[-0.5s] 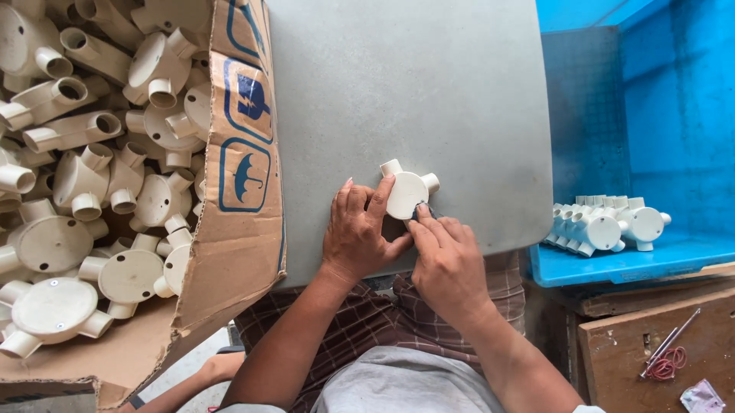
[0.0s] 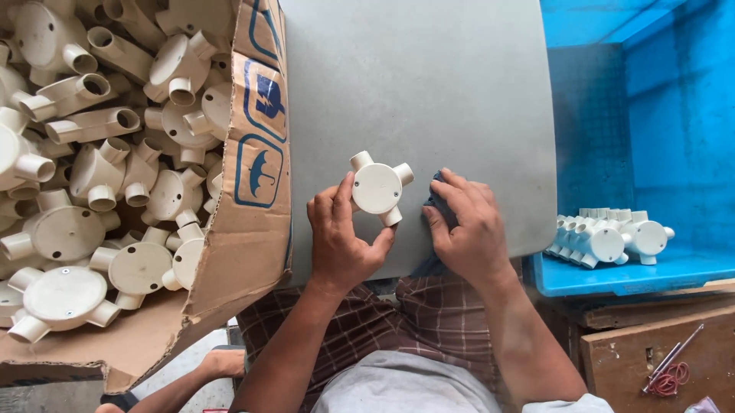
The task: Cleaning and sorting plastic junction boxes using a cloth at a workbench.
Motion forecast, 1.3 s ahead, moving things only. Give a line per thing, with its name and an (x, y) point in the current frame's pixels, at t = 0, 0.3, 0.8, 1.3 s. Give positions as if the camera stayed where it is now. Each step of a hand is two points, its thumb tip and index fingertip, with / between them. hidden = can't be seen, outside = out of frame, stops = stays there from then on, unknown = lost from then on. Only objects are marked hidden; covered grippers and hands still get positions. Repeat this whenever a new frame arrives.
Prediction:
white four-way junction box: (377, 188) (390, 203) (443, 213) (636, 238)
dark blue cloth: (440, 206) (452, 221) stops
left hand: (389, 230)/(351, 175) (401, 245)/(363, 188) (445, 259)/(418, 192) (590, 278)/(634, 211)
right hand: (426, 204)/(433, 184) (402, 245)/(422, 180) (447, 265)/(479, 199) (611, 288)/(696, 237)

